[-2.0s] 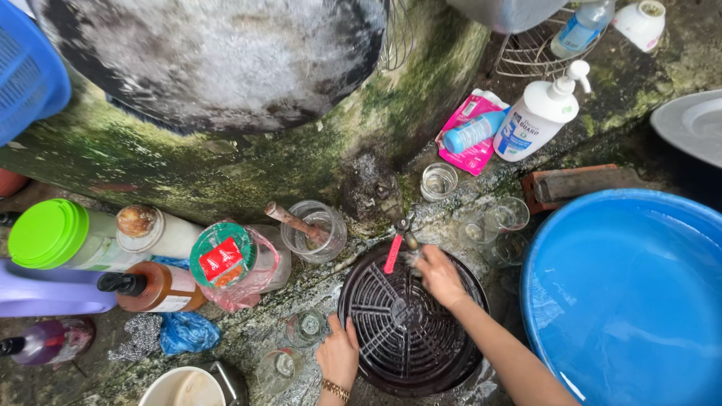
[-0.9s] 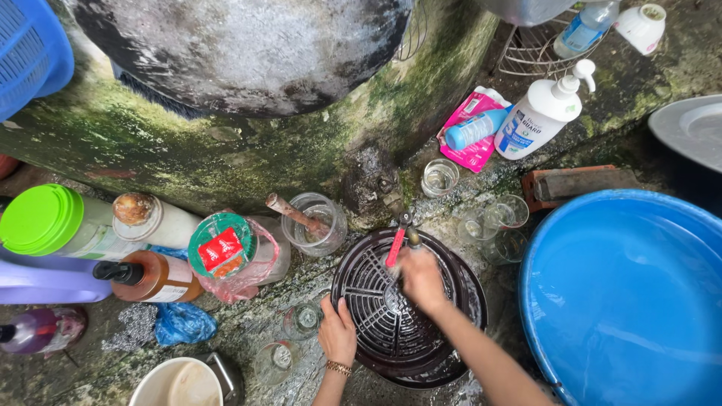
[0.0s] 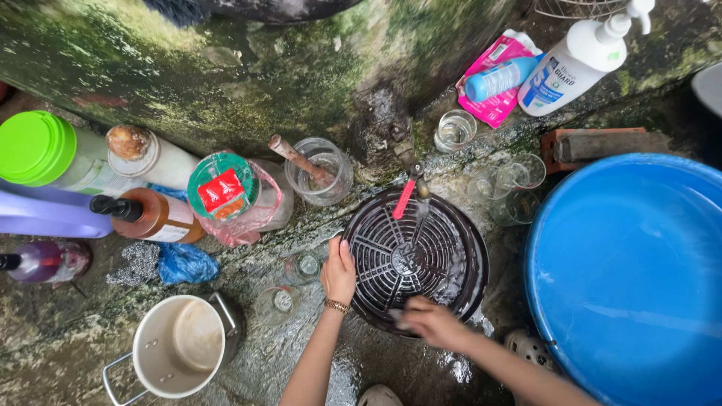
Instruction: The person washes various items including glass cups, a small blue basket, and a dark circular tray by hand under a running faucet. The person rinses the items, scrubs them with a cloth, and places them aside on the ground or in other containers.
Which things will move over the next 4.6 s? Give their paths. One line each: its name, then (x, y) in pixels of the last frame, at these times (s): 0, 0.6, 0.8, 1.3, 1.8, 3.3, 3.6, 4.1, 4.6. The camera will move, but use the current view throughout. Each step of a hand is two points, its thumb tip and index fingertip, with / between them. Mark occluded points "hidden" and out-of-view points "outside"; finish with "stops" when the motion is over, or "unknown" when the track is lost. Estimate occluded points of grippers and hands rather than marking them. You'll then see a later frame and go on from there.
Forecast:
dark brown slotted round tray: (406, 259) (408, 257) (405, 254) (403, 257) (410, 265) (401, 245) (407, 237) (415, 245) (426, 240)
small gray scrubbing cloth: (403, 319) (360, 297) (419, 318) (438, 276) (442, 224) hidden hidden hidden hidden
left hand: (342, 244)/(341, 239) (340, 240)/(343, 236) (341, 239)/(345, 238) (336, 251)/(342, 253) (351, 258)/(338, 256) (432, 203)/(436, 203) (429, 202)/(430, 205) (423, 203)/(426, 206) (361, 216)/(335, 192)
right hand: (408, 325)/(396, 324) (358, 300)/(360, 289) (435, 326)/(408, 318) (437, 296)/(433, 277) (452, 243)/(446, 225) (455, 243)/(454, 235) (466, 233)/(464, 226) (469, 230)/(465, 225) (486, 221)/(482, 216)

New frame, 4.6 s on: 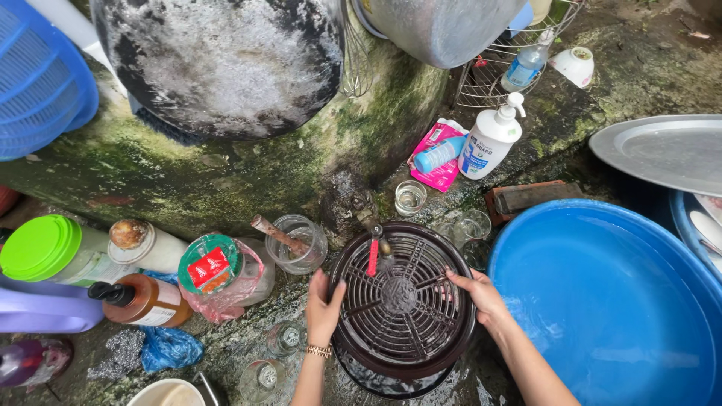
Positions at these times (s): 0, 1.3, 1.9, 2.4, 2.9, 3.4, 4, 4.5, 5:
dark brown slotted round tray: (400, 297) (397, 307) (402, 309) (402, 302) (397, 296) (381, 298) (383, 296) (382, 296) (396, 303)
small gray scrubbing cloth: hidden (395, 252) (367, 269) (347, 313) (369, 341) (413, 325) (411, 296) (419, 286) (371, 255)
left hand: (341, 281)/(317, 263) (335, 319)/(355, 316) (333, 317)/(358, 318) (327, 319)/(354, 315) (325, 314)/(349, 308) (315, 316)/(340, 316) (315, 315)/(341, 313) (313, 313)/(337, 306) (326, 318)/(351, 315)
right hand: (449, 273)/(446, 270) (409, 270)/(388, 255) (399, 286)/(363, 272) (363, 326)/(347, 314) (385, 350)/(371, 334) (423, 338)/(412, 318) (418, 318)/(398, 297) (424, 310)/(415, 279) (400, 272)/(372, 256)

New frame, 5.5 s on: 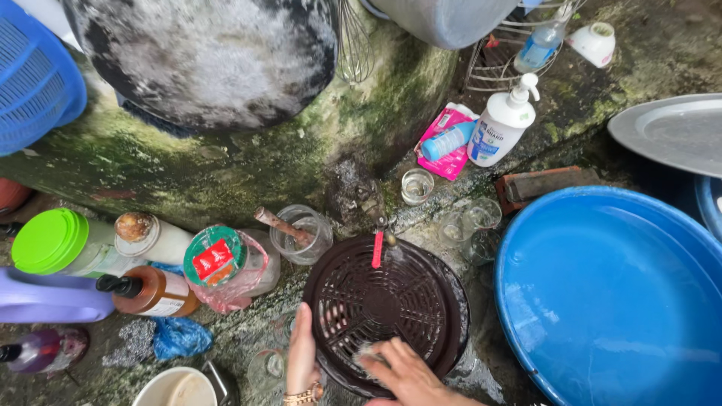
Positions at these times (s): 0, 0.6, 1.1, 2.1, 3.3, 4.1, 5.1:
dark brown slotted round tray: (381, 308) (372, 335) (405, 337) (398, 289) (402, 293) (395, 290) (386, 292)
small gray scrubbing cloth: (368, 358) hidden hidden (415, 272) (340, 280) (347, 263) (447, 249)
left hand: (298, 308)/(315, 304) (277, 329)/(270, 311) (313, 330)/(301, 318) (328, 304)/(347, 307) (328, 304)/(342, 296) (329, 309)/(345, 304) (315, 313)/(335, 312)
right hand: (374, 391)/(367, 357) (412, 346)/(403, 321) (478, 322)/(463, 306) (414, 288)/(409, 273) (346, 297)/(329, 276) (358, 274)/(337, 259) (447, 247)/(446, 234)

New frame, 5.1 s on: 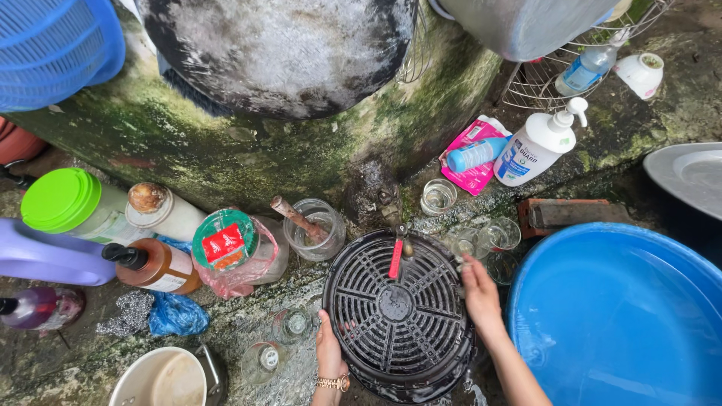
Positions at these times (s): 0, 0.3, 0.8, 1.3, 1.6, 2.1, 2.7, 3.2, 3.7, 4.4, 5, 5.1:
dark brown slotted round tray: (396, 303) (426, 299) (341, 349) (166, 395) (188, 376) stops
dark brown solid round tray: (412, 361) (412, 361) (412, 361) (412, 361) (412, 361) (412, 361) (380, 328) (385, 327) (394, 329) (399, 333) (430, 344) (433, 346)
small gray scrubbing cloth: (464, 268) (502, 277) (426, 325) (372, 352) (387, 349) (422, 314) (393, 262) (372, 366) (399, 375) (451, 285) (410, 292) (439, 296)
left hand: (320, 314)/(340, 316) (353, 295)/(362, 289) (295, 332)/(286, 322) outside outside (330, 365)/(319, 353) (362, 368)/(337, 328) (361, 359)/(339, 324) (358, 361)/(337, 331) (363, 367)/(345, 342) (369, 368)/(338, 340) (370, 361)/(338, 334)
right hand: (464, 267)/(464, 253) (493, 272)/(497, 257) (420, 319)/(413, 298) (363, 347)/(349, 337) (379, 343)/(367, 334) (425, 340)/(421, 318) (394, 268)/(396, 257) (385, 379)/(370, 368) (420, 391)/(405, 380) (450, 299)/(447, 286) (418, 304)/(420, 302) (435, 313)/(435, 304)

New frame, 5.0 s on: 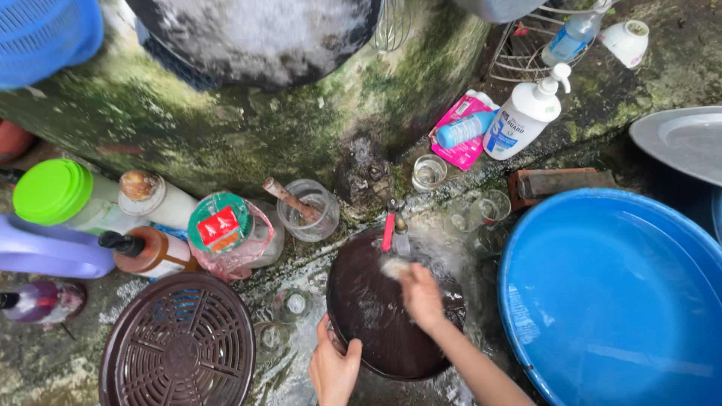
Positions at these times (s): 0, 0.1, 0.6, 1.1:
small gray scrubbing cloth: (395, 268) (423, 271) (404, 241) (397, 244)
left hand: (355, 342)/(325, 317) (356, 335)/(324, 311) (354, 302)/(332, 278) (354, 304)/(331, 280)
right hand: (403, 279)/(405, 278) (420, 287)/(419, 279) (410, 263)/(402, 252) (394, 246)/(394, 246)

